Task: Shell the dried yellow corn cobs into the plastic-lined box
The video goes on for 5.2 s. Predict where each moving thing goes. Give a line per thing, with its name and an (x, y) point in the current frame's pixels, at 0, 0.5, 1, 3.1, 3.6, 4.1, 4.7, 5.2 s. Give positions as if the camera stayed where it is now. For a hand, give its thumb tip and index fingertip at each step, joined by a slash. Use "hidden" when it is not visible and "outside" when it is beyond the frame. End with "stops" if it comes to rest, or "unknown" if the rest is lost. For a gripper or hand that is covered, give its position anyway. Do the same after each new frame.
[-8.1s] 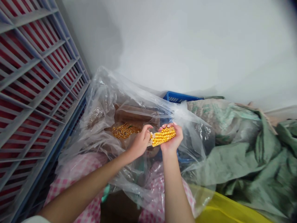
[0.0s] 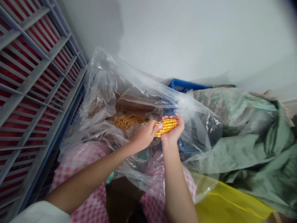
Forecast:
dried yellow corn cob: (159, 129) (160, 128) (156, 128) (156, 127) (152, 128) (155, 129) (156, 129) (157, 128)
left hand: (158, 124)/(158, 127) (162, 130)/(162, 125) (157, 119)/(158, 117) unknown
right hand: (176, 115)/(173, 119) (177, 115)/(174, 120) (173, 116)/(171, 120) (172, 117)/(170, 120) (167, 113)/(165, 116) (170, 116)/(169, 118) (172, 117)/(171, 120) (177, 117)/(176, 120)

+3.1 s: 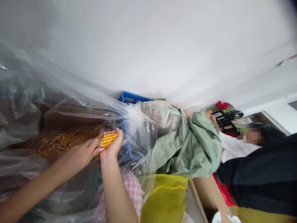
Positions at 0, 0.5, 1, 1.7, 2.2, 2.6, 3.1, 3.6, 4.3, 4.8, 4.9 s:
dried yellow corn cob: (99, 146) (92, 148) (97, 147) (99, 148) (101, 146) (103, 146) (101, 142) (95, 155) (98, 149) stops
right hand: (117, 130)/(115, 134) (111, 128)/(108, 131) (115, 130)/(114, 133) (117, 130)/(116, 134) (122, 130)/(120, 133) (122, 131)/(121, 135) (122, 127)/(118, 131) (114, 129)/(116, 130) stops

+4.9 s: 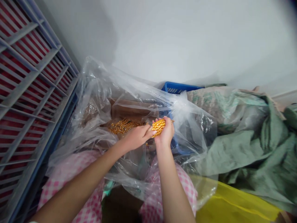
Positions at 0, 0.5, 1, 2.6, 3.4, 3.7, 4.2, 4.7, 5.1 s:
dried yellow corn cob: (148, 133) (150, 133) (149, 135) (158, 129) (157, 127) (157, 129) (158, 129) (132, 126) (132, 135)
left hand: (154, 131)/(151, 134) (156, 129)/(152, 134) (156, 133)/(152, 137) (151, 126)/(146, 131) (148, 125)/(145, 131) (146, 123)/(146, 132) (147, 119)/(148, 129) (120, 106)/(128, 108) (119, 107)/(127, 112)

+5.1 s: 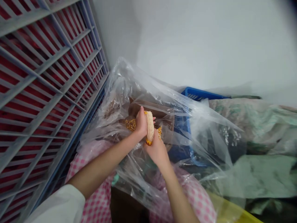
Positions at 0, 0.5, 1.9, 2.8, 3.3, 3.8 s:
dried yellow corn cob: (150, 134) (148, 137) (151, 138) (151, 134) (154, 136) (159, 134)
left hand: (141, 105)/(148, 111) (146, 101)/(151, 114) (149, 106)/(152, 115) (148, 100)/(149, 115) (145, 100)/(150, 113) (149, 98)/(154, 110)
right hand: (146, 143)/(149, 129) (143, 144)/(145, 135) (147, 145)/(147, 137) (145, 139)/(147, 131) (146, 141)/(148, 135) (151, 137)/(153, 133)

